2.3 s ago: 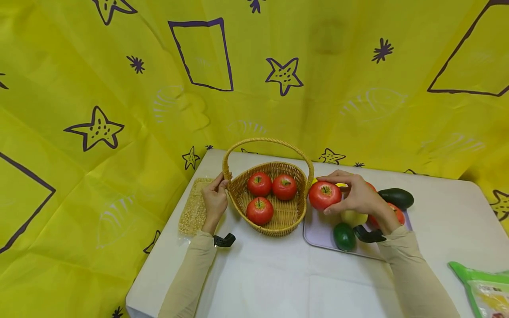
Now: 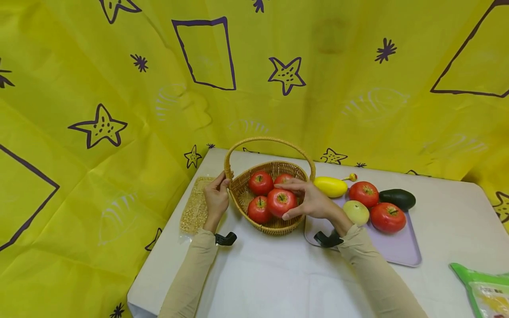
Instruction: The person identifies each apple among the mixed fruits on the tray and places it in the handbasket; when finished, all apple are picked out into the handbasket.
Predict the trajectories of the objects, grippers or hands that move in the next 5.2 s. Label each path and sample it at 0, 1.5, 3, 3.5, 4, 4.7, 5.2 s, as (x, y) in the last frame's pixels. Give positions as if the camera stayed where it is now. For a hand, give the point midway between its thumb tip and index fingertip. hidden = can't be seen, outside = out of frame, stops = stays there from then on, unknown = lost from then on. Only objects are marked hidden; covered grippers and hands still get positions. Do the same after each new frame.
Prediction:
red apple: (282, 202) (284, 211) stops
red apple: (387, 217) (387, 217) (387, 217) (387, 217) (387, 217) (388, 219) (390, 229)
right hand: (282, 202) (283, 211) (292, 210) (330, 207) (375, 204) (387, 217) (388, 224)

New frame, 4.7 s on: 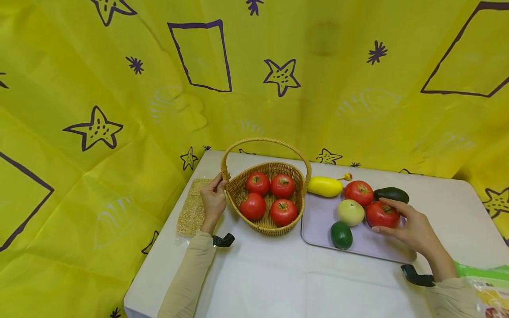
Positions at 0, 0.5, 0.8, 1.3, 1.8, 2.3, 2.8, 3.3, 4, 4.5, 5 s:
red apple: (383, 216) (384, 226) (384, 226) (385, 224) (369, 213) (341, 207) (316, 208) (298, 203) (274, 199) (258, 186) (250, 183)
right hand: (381, 215) (382, 222) (382, 221) (387, 219) (373, 209) (344, 205) (318, 207) (299, 202) (274, 198) (259, 185) (251, 180)

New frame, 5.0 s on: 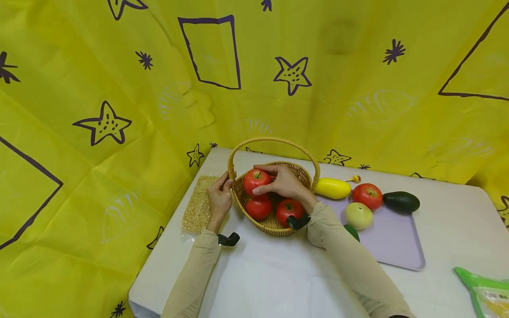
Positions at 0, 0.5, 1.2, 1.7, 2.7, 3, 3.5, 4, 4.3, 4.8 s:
red apple: (257, 183) (254, 181) (247, 185) (248, 188) stops
right hand: (257, 179) (252, 177) (246, 183) (249, 188) (250, 187) (262, 188) (298, 193) (341, 182) (367, 175) (379, 182)

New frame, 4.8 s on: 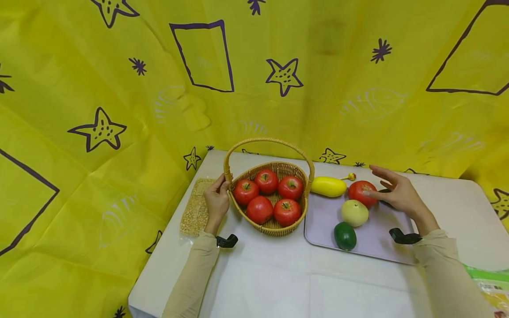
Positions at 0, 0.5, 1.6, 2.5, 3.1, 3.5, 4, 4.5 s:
red apple: (363, 193) (362, 193) (362, 188) (352, 186) (328, 195) (315, 200) (298, 198) (286, 193)
right hand: (373, 179) (367, 186) (366, 183) (357, 180) (332, 191) (319, 196) (300, 195) (287, 188)

